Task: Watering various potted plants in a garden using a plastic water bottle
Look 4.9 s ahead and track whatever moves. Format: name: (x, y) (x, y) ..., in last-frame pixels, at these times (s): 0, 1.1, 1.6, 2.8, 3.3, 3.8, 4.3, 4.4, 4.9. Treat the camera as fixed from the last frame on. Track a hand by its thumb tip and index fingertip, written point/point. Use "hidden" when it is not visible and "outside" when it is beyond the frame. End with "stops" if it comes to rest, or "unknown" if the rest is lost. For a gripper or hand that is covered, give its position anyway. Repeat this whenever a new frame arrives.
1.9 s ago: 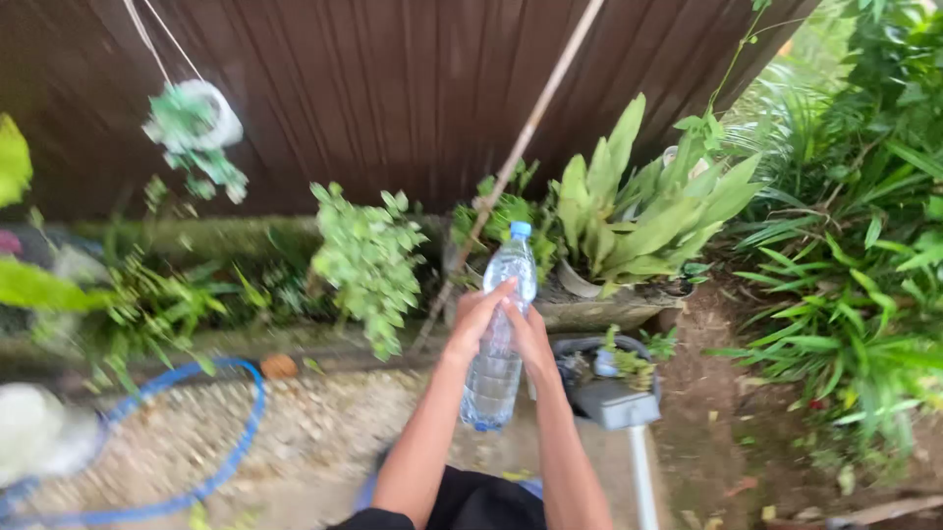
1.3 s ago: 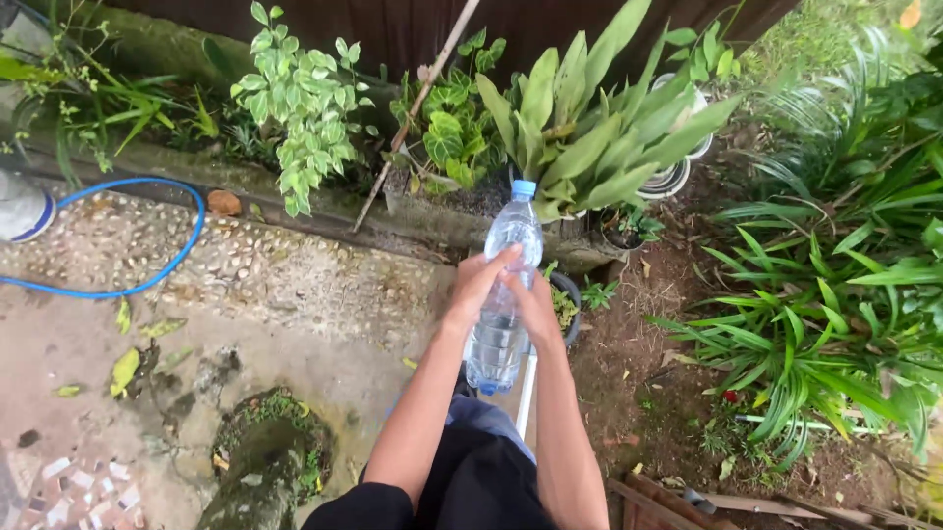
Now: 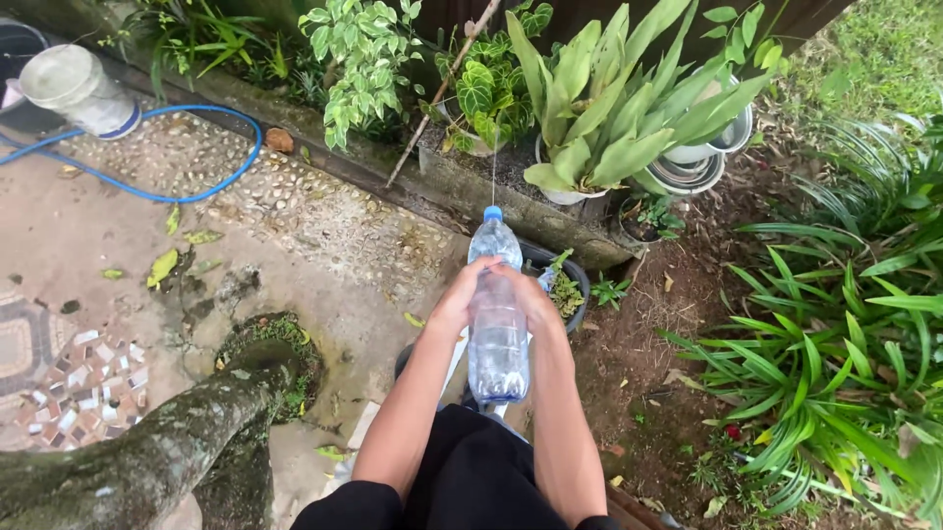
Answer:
clear plastic water bottle with blue cap: (497, 309) (503, 316) (480, 271) (461, 265) (439, 266) (422, 262) (429, 267) (434, 269) (447, 273)
left hand: (506, 262)/(510, 274) (507, 265)/(513, 277) (490, 221)/(497, 236) (471, 211)/(477, 227) (450, 212)/(456, 229) (432, 207)/(438, 224) (442, 211)/(447, 229) (449, 214)/(453, 232) (462, 220)/(464, 239)
right hand: (476, 262)/(487, 280) (488, 269)/(494, 287) (459, 218)/(475, 244) (446, 212)/(453, 234) (423, 210)/(433, 235) (402, 209)/(418, 234) (415, 212)/(430, 237) (425, 215)/(435, 239) (451, 223)/(456, 244)

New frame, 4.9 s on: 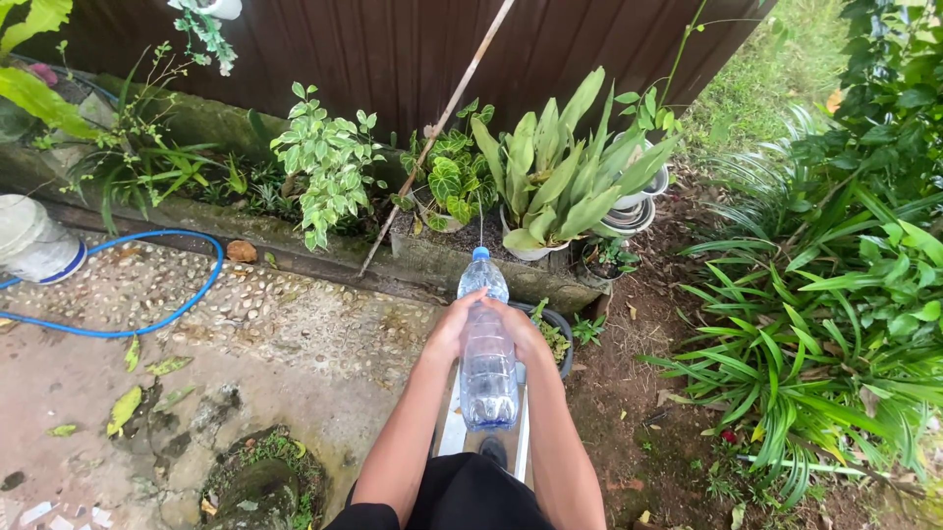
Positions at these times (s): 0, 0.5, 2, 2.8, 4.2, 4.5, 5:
clear plastic water bottle with blue cap: (486, 340) (482, 341) (467, 341) (464, 342) (454, 258) (457, 231) (477, 234)
left hand: (494, 291)/(494, 307) (484, 292)/(489, 306) (472, 289)/(471, 302) (469, 290)/(469, 303) (492, 264)/(472, 235) (484, 233)/(466, 198) (504, 247)/(480, 189)
right hand: (481, 295)/(483, 313) (472, 295)/(476, 313) (456, 294)/(459, 315) (458, 296)/(460, 317) (433, 291)/(471, 228) (440, 295)/(468, 227) (447, 298)/(474, 238)

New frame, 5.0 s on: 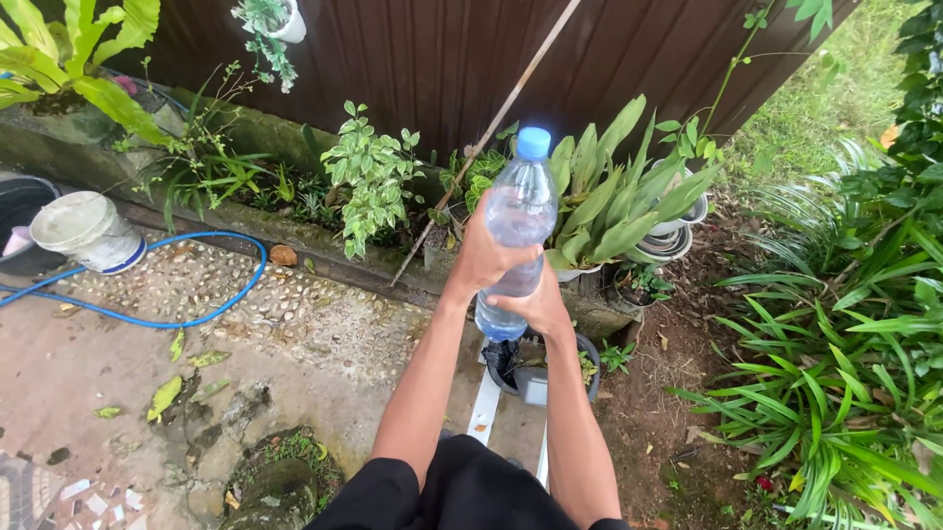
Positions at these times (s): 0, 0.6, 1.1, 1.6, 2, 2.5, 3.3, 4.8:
clear plastic water bottle with blue cap: (514, 243) (507, 253) (520, 251) (498, 302) (483, 314) (456, 323) (458, 335) (490, 335)
left hand: (541, 256)/(520, 199) (540, 256)/(511, 237) (567, 248)/(515, 227) (506, 257)/(508, 269) (486, 272)/(487, 280) (453, 281)/(457, 288) (455, 293)/(461, 304) (488, 291)/(494, 304)
right hand: (481, 303)/(510, 247) (481, 299)/(508, 255) (489, 290)/(517, 245) (499, 278)/(488, 286) (473, 282)/(471, 300) (440, 300)/(446, 316) (439, 309)/(447, 327) (464, 308)/(470, 332)

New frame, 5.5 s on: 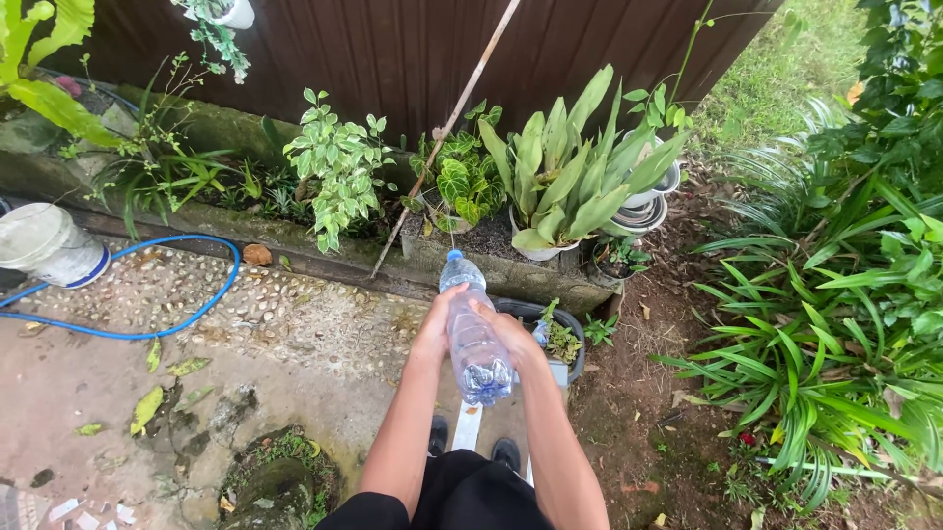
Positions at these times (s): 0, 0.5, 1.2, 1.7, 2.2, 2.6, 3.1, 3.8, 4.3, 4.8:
clear plastic water bottle with blue cap: (471, 328) (478, 324) (490, 327) (495, 328) (476, 326) (450, 326) (424, 326) (389, 341) (365, 346) (364, 348)
left hand: (473, 283)/(477, 297) (477, 281)/(482, 295) (490, 283)/(494, 297) (499, 284)/(501, 297) (473, 279)/(477, 292) (445, 279)/(450, 290) (413, 281)/(421, 291) (371, 296)/(383, 305) (345, 303)/(357, 311) (346, 303)/(358, 311)
right hand: (459, 300)/(463, 323) (465, 296)/(469, 322) (483, 297)/(482, 321) (491, 301)/(488, 323) (461, 299)/(465, 320) (434, 303)/(438, 322) (409, 304)/(413, 319) (371, 319)/(379, 332) (349, 328)/(361, 340) (345, 328)/(358, 342)

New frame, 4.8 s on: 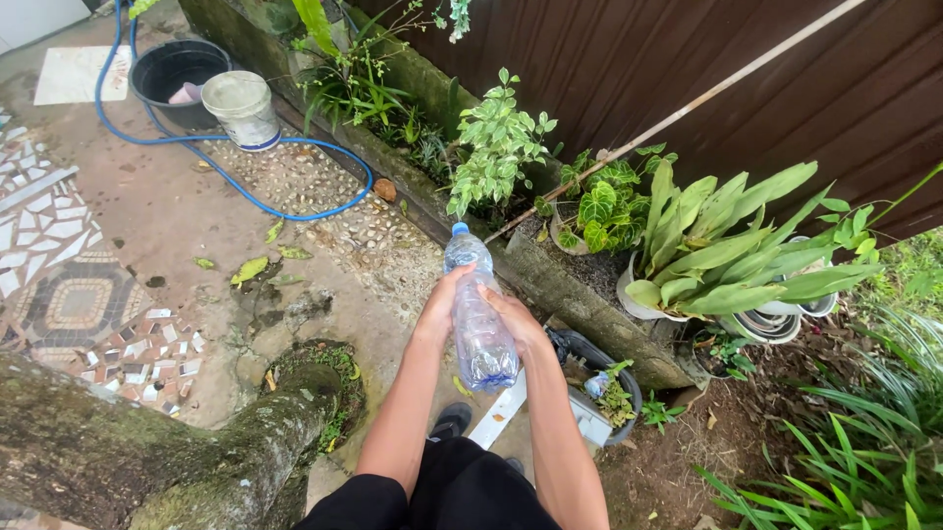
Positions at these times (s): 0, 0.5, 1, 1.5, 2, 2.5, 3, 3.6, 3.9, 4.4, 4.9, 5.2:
clear plastic water bottle with blue cap: (476, 309) (496, 318) (514, 317) (528, 322) (550, 338) (553, 342) (537, 331) (558, 341) (577, 349) (581, 344) stops
left hand: (483, 263)/(485, 275) (504, 272)/(504, 285) (523, 275)/(523, 287) (541, 278)/(538, 293) (571, 299)/(564, 311) (571, 301)/(563, 312) (549, 288)/(545, 299) (574, 301)/(567, 312) (594, 310)/(585, 319) stops
right hand: (470, 284)/(471, 301) (493, 292)/(491, 309) (515, 295)/(511, 306) (529, 298)/(524, 310) (555, 317)/(548, 327) (556, 321)/(551, 332) (536, 309)/(533, 319) (562, 320)/(556, 328) (586, 330)/(578, 338) stops

